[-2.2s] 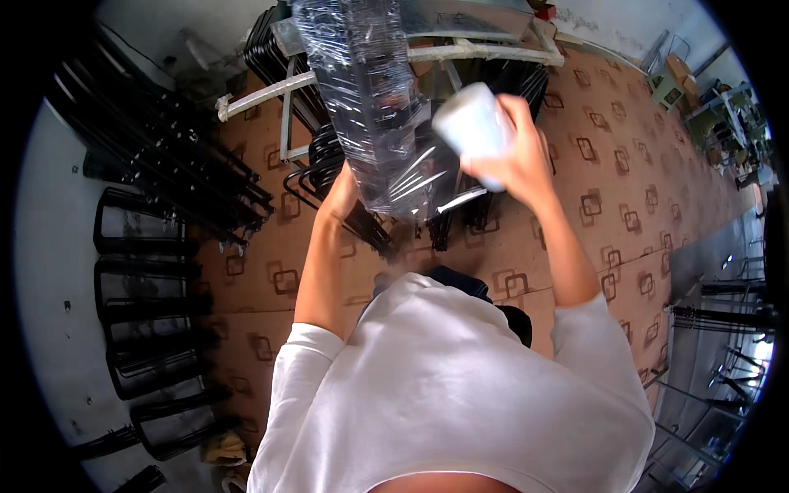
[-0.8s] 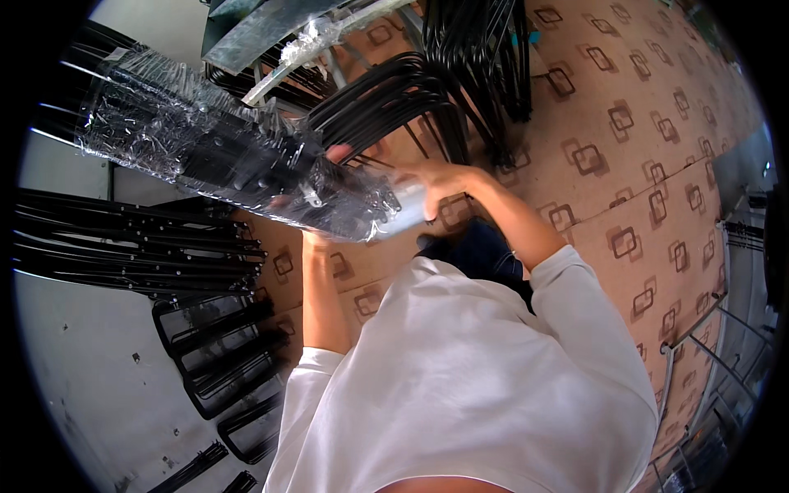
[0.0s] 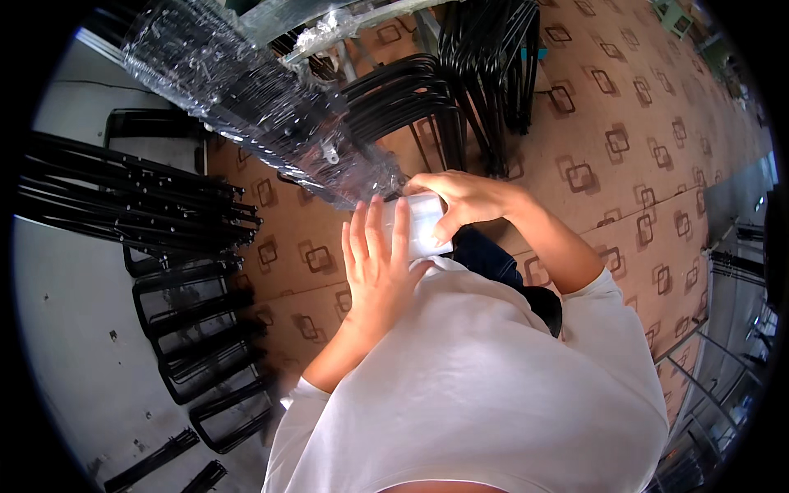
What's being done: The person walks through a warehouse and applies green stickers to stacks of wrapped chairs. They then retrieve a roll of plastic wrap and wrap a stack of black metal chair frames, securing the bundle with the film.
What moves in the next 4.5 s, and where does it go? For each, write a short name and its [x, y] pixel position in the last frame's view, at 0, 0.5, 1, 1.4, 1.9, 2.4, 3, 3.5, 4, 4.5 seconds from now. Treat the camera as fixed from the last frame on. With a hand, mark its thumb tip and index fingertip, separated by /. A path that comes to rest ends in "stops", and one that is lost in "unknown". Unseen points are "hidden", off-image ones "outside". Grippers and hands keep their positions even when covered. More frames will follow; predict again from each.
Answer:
roll of clear plastic wrap: [415, 226] [311, 254] [294, 179] [304, 166] [315, 135] [399, 106] [423, 134] [518, 189] [424, 156] [319, 212]
film-wrapped bundle of black chair frames: [240, 96] [243, 118] [292, 101] [312, 67] [336, 36] [326, 52] [317, 47] [307, 37] [282, 49] [247, 25]
left hand: [421, 257]/[399, 208] [350, 256]/[289, 259] [321, 187]/[282, 176] [318, 191]/[286, 161] [312, 162]/[285, 142] [370, 164]/[315, 135] [364, 167]/[314, 128] [343, 146]/[312, 110] [297, 144]/[313, 122] [294, 241]/[287, 243]
right hand: [436, 239]/[411, 198] [317, 142]/[321, 160] [332, 144]/[324, 153] [331, 147]/[323, 151] [328, 126]/[320, 126] [371, 90]/[355, 79] [443, 87]/[391, 119] [549, 142]/[459, 145] [476, 110]/[373, 109] [321, 170]/[281, 198]

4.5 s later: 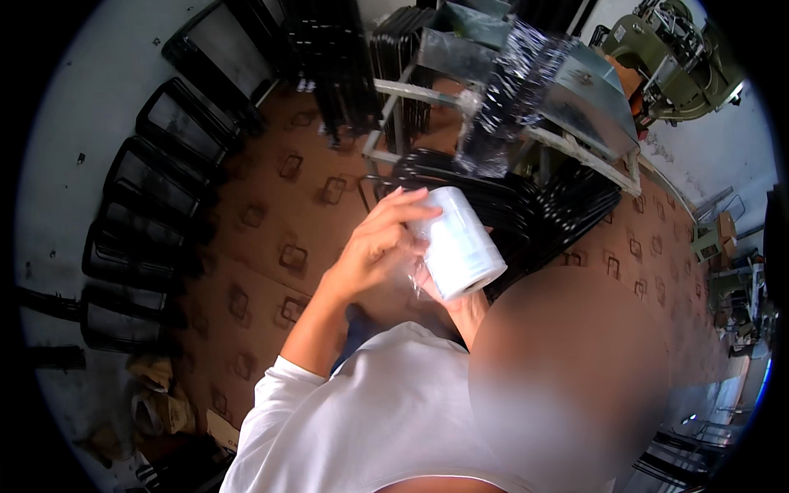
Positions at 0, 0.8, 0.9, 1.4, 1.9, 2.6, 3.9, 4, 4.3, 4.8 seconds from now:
roll of clear plastic wrap: [459, 243] [303, 197] [301, 182] [317, 108] [351, 92] [289, 115] [263, 96] [261, 94] [302, 139] [264, 141]
bundle of black metal chair frames: [330, 55] [330, 55] [330, 55] [330, 55] [330, 55] [330, 55] [414, 14] [417, 17] outside [180, 2]
left hand: [421, 247]/[420, 244] [268, 166]/[286, 151] [263, 168]/[283, 148] [289, 71]/[288, 76] [308, 71]/[331, 56] [282, 107]/[286, 104] [383, 29]/[401, 23] [388, 31]/[409, 22] [373, 21]/[393, 5] [204, 72]/[185, 31]
right hand: [473, 214]/[430, 206] [282, 237]/[330, 179] [291, 219]/[338, 165] [301, 151]/[342, 94] [404, 116]/[362, 79] [268, 164]/[324, 93] [226, 106]/[296, 80] [222, 105]/[292, 78] [289, 149]/[327, 140] [236, 160]/[313, 131]

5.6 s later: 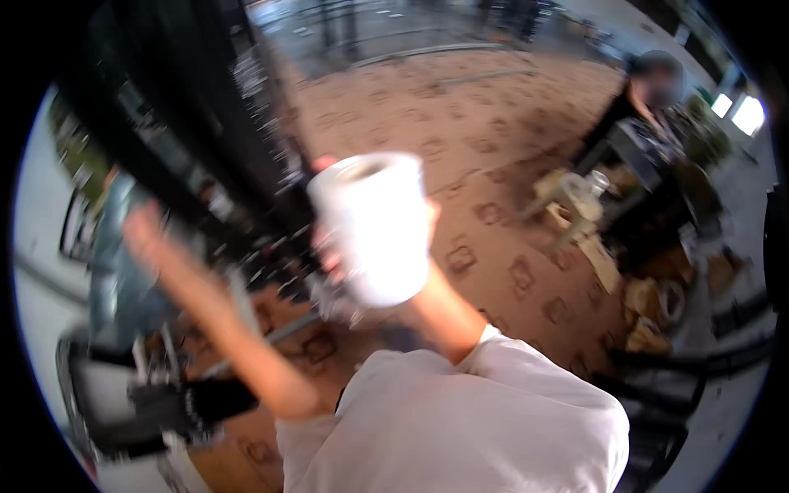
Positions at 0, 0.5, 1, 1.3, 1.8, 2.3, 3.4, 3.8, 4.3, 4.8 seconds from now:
roll of clear plastic wrap: [374, 228] [381, 223] [366, 221] [377, 225] [397, 282] [398, 296] [411, 259] [326, 135] [321, 99] hidden
bundle of black metal chair frames: [197, 136] [197, 136] [197, 136] [197, 136] [197, 136] [197, 136] [197, 136] [197, 136] [243, 142] [248, 140]
left hand: [160, 217]/[173, 182] [357, 289]/[291, 225] [279, 253]/[280, 248] [356, 250]/[307, 208] [328, 268]/[310, 270] [247, 271]/[245, 266] [197, 301]/[216, 290] [139, 309]/[154, 297] [201, 179]/[222, 170] [211, 166]/[228, 165]
right hand: [418, 196]/[320, 173] [445, 208]/[332, 141] [433, 184]/[320, 157] [430, 209]/[352, 178] [464, 303]/[363, 239] [452, 318]/[349, 250] [443, 291]/[394, 206] [338, 155]/[363, 77] [284, 134]/[274, 81] [249, 129]/[233, 74]

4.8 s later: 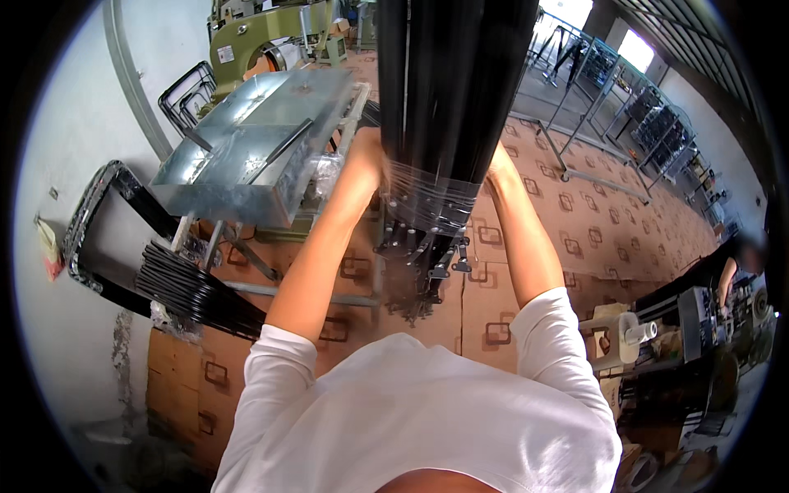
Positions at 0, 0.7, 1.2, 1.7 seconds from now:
bundle of black metal chair frames: [444, 136] [468, 111] [492, 103] [483, 113]
left hand: [397, 131]/[411, 140] [415, 117]/[429, 110] [435, 117]/[453, 116] [429, 114]/[451, 117]
right hand: [451, 129]/[455, 74] [456, 145]/[454, 113] [472, 213]/[392, 190] [449, 201]/[423, 165]

